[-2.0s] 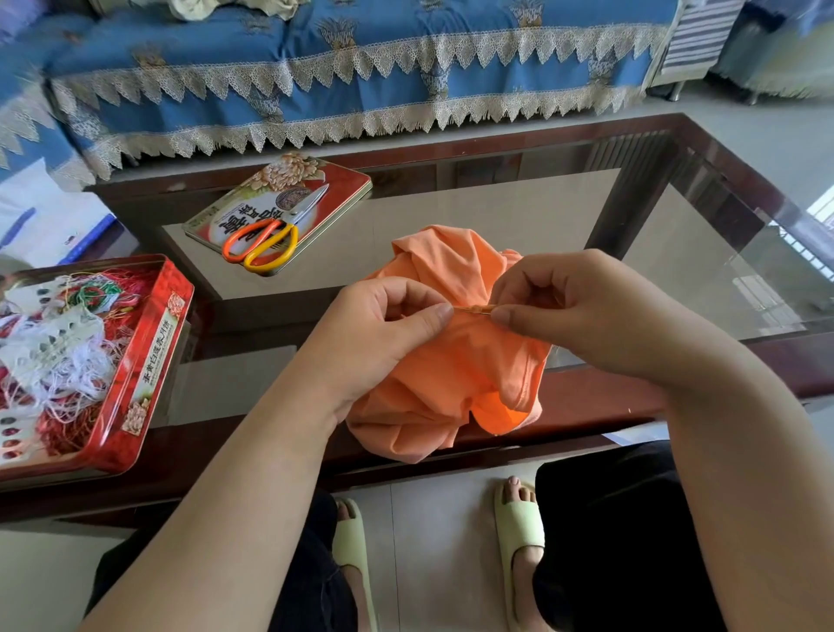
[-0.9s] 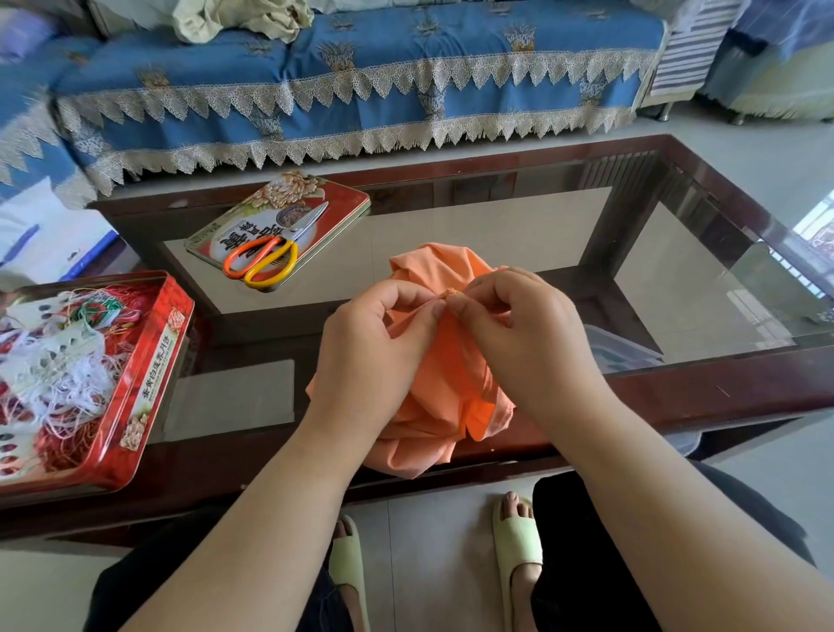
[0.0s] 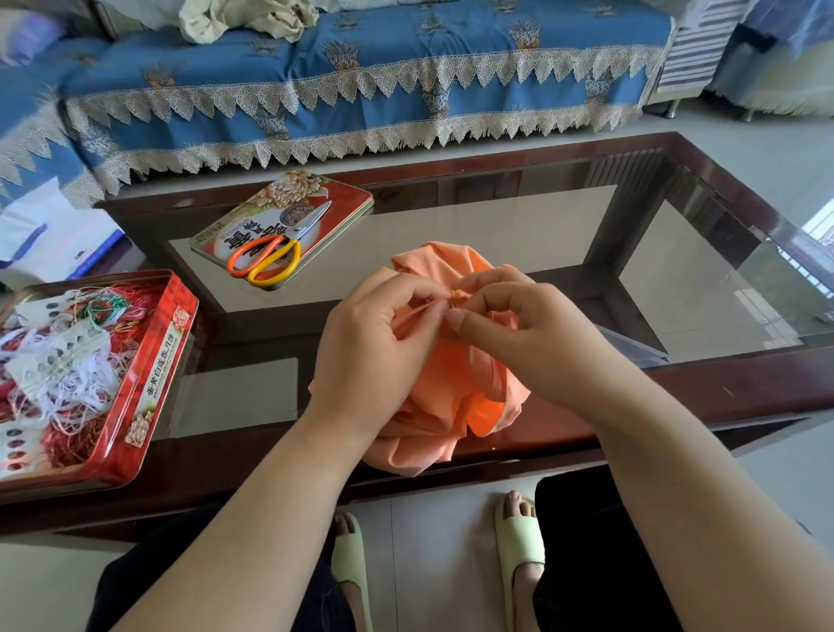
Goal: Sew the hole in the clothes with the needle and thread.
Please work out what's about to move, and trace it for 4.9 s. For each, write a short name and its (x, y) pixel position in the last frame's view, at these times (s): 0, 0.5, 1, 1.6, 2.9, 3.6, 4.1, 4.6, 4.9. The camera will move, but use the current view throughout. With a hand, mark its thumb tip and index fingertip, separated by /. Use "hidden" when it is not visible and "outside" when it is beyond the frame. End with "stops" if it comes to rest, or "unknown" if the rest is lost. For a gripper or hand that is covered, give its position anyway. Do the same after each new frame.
orange garment: (439, 361) (448, 359) (458, 365) (448, 382) (454, 371) (448, 369) (461, 367) stops
sewing needle with yellow thread: (451, 300) (456, 273) (581, 202) (475, 328) (536, 301) (528, 290) (529, 295) (562, 302) (565, 266)
left hand: (440, 298)/(442, 294) (446, 301)/(452, 296) (476, 340)/(481, 339) (470, 346)/(476, 345) (472, 345)/(466, 354) (473, 323)/(478, 353) (472, 325)/(460, 368) (456, 308)/(458, 354) (463, 309)/(470, 359)
right hand: (446, 313)/(448, 337) (585, 201)/(575, 217) (563, 206)/(543, 228) (473, 316)/(485, 346) (512, 289)/(525, 296) (516, 264)/(522, 279) (516, 273)/(523, 287) (536, 276)/(547, 304) (545, 258)/(564, 275)

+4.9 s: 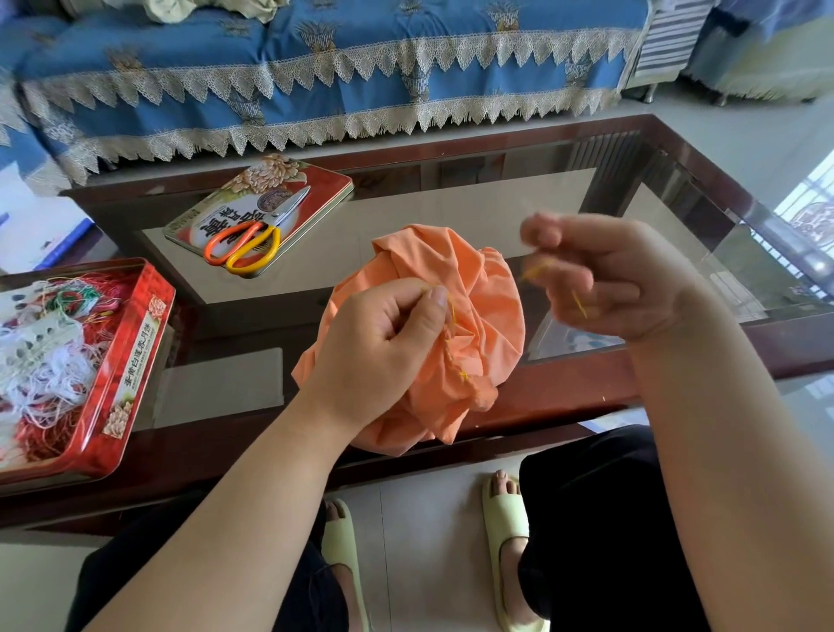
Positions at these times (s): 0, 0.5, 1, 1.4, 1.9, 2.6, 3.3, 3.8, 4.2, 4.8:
orange garment: (437, 343) (437, 343) (431, 329) (429, 323) (428, 323) (430, 325) (433, 346) (438, 360) (426, 353) (417, 342)
sewing needle with yellow thread: (541, 241) (569, 183) (575, 181) (577, 175) (553, 204) (598, 173) (460, 209) (418, 226) (417, 267) (428, 287)
left hand: (441, 286)/(449, 335) (427, 298)/(468, 340) (479, 345)/(496, 369) (516, 401)/(528, 411) (506, 402)/(484, 430) (503, 393)/(485, 417) (438, 298)/(443, 310) (461, 344)/(459, 338) (445, 294)/(445, 310) (423, 270)/(435, 280)
right hand: (522, 234)/(540, 250) (556, 191)/(566, 199) (564, 189)/(570, 197) (566, 184)/(568, 197) (551, 212)/(537, 235) (605, 172)/(576, 184) (460, 215)/(455, 233) (412, 241)/(400, 237) (408, 281)/(404, 310) (425, 295)/(428, 325)

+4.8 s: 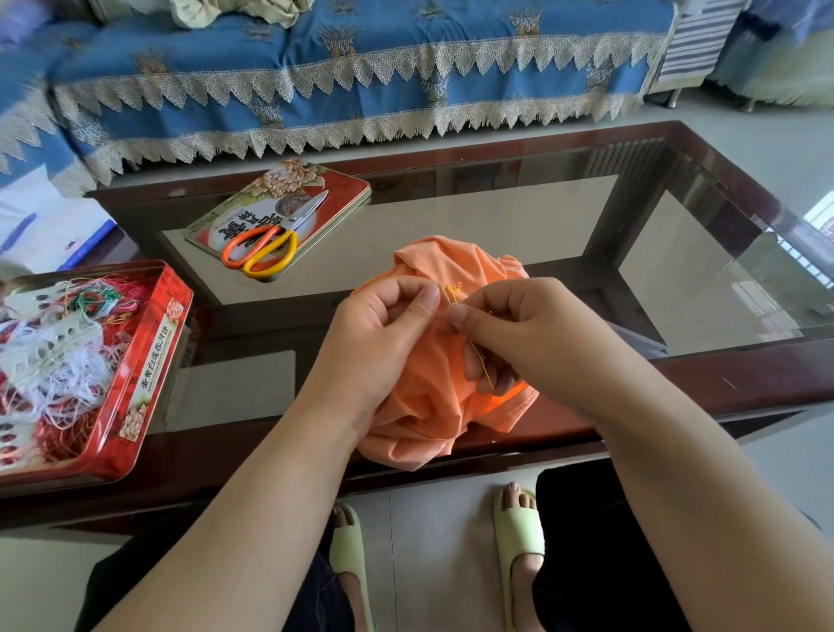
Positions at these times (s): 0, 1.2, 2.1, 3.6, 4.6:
orange garment: (437, 356) (447, 354) (443, 355) (460, 365) (456, 362)
sewing needle with yellow thread: (450, 300) (457, 306) (460, 325) (500, 303) (472, 324)
left hand: (445, 282)/(457, 292) (450, 294)/(446, 288) (440, 289)/(438, 287) (468, 338)/(479, 343) (454, 337)/(463, 337)
right hand: (447, 308)/(448, 339) (450, 304)/(453, 344) (451, 296)/(473, 282) (495, 302)/(499, 351) (482, 316)/(481, 303)

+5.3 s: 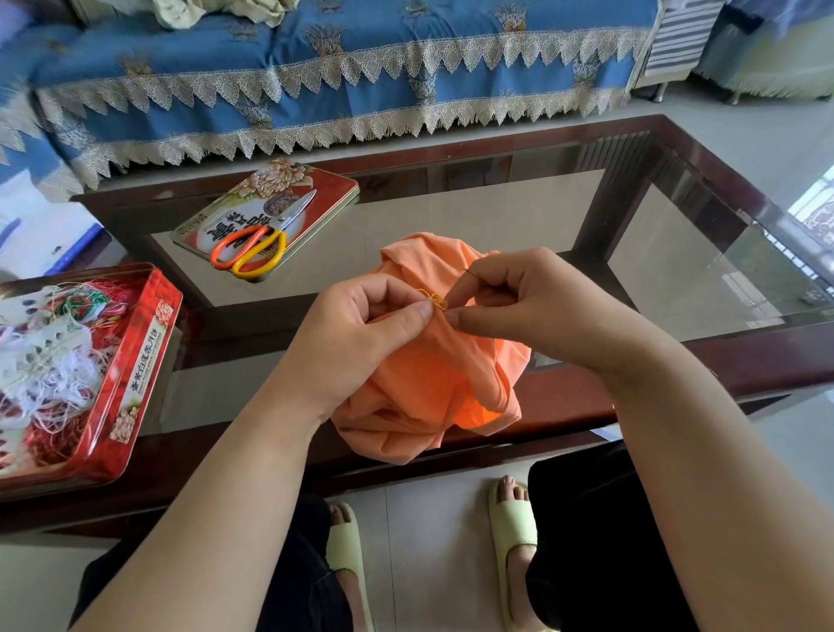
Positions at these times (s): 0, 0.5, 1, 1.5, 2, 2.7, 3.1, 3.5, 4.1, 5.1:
orange garment: (434, 352) (434, 351) (434, 375) (436, 378) (436, 349) (427, 339) (416, 338) (420, 344) (432, 356) (424, 345)
sewing needle with yellow thread: (440, 306) (439, 299) (447, 305) (465, 335) (522, 251) (523, 236) (494, 246) (459, 206) (441, 273) (435, 265)
left hand: (432, 302)/(434, 311) (446, 305)/(448, 313) (457, 351)/(458, 350) (452, 360)/(462, 351) (461, 380)/(476, 371) (490, 402)/(488, 408) (494, 434)/(487, 434) (518, 404)/(517, 406) (462, 318)/(463, 308) (417, 265)/(415, 272)
right hand: (441, 317)/(439, 314) (447, 304)/(444, 304) (448, 303)/(439, 298) (460, 318)/(474, 364) (470, 276)/(480, 304) (456, 241)/(461, 263) (434, 261)/(428, 292) (446, 237)/(430, 264) (436, 277)/(437, 301) (447, 259)/(452, 269)

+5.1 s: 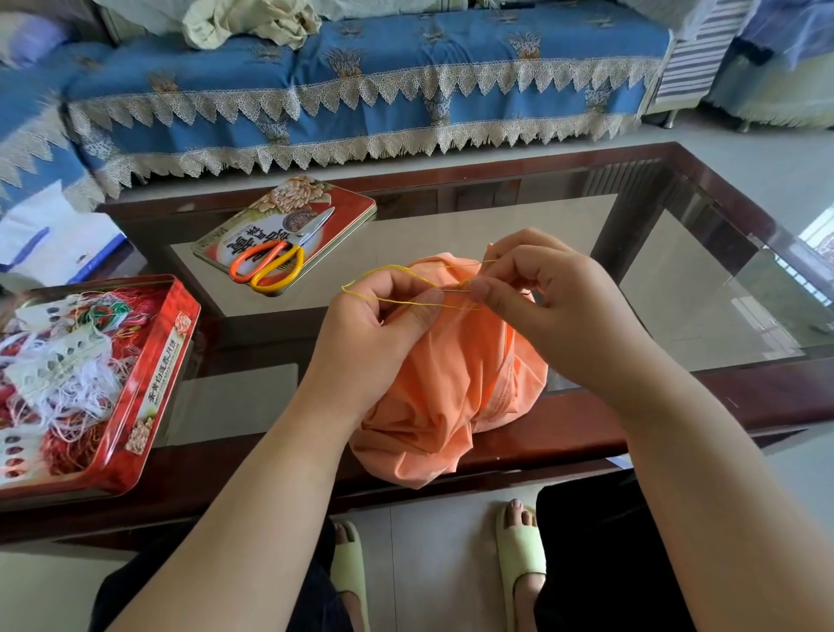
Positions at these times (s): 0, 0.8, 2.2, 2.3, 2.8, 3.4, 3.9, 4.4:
sewing needle with yellow thread: (459, 289) (459, 283) (442, 290) (442, 288) (484, 286) (493, 310) (481, 295) (507, 219)
left hand: (442, 289)/(439, 295) (437, 282)/(434, 279) (434, 280)/(439, 275) (429, 276)/(432, 275) (442, 283)/(442, 289) (491, 342)/(494, 345) (477, 327)/(488, 324) (500, 353)/(517, 348)
right hand: (471, 284)/(476, 293) (475, 274)/(482, 287) (435, 313)/(448, 296) (442, 317)/(448, 303) (475, 287)/(476, 280) (501, 269)/(468, 251) (470, 287)/(480, 330) (500, 208)/(498, 236)

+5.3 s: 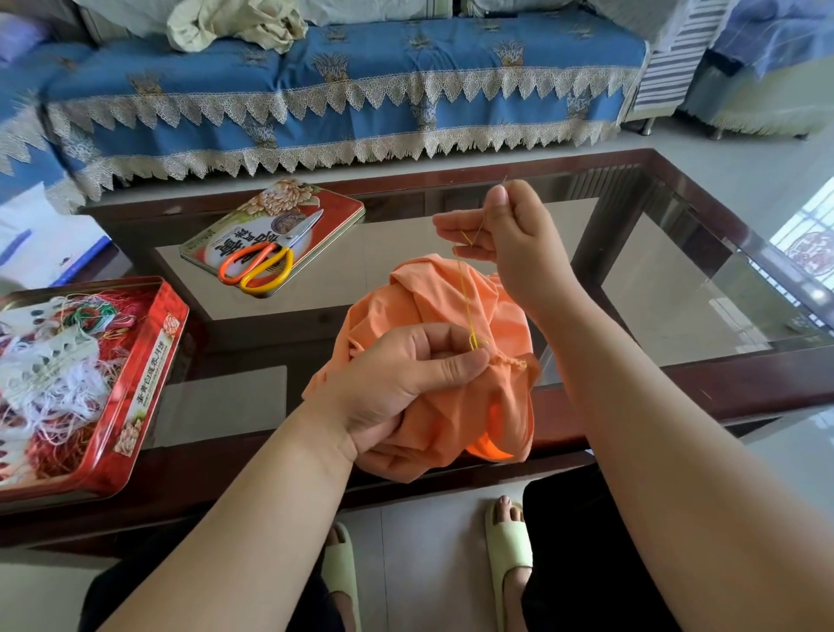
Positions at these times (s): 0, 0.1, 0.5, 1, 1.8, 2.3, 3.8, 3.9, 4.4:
orange garment: (433, 365) (438, 366) (443, 358) (441, 348) (447, 406) (437, 372) stops
sewing needle with yellow thread: (500, 192) (506, 184) (498, 188) (521, 191) (408, 240) (466, 283) (460, 307) stops
left hand: (488, 362)/(495, 360) (492, 371)/(500, 352) (508, 397)/(530, 383) (517, 426)/(524, 405) (477, 353)/(481, 351) (457, 313)/(452, 311) (438, 304)/(435, 301) (441, 303)/(438, 300) (441, 297)/(438, 293)
right hand: (493, 190)/(486, 215) (501, 183)/(492, 206) (494, 185)/(486, 208) (528, 177)/(518, 197) (403, 236)/(405, 262) (469, 288)/(466, 307) (469, 312)/(471, 313) (470, 310)/(474, 312) (464, 310)/(464, 314)

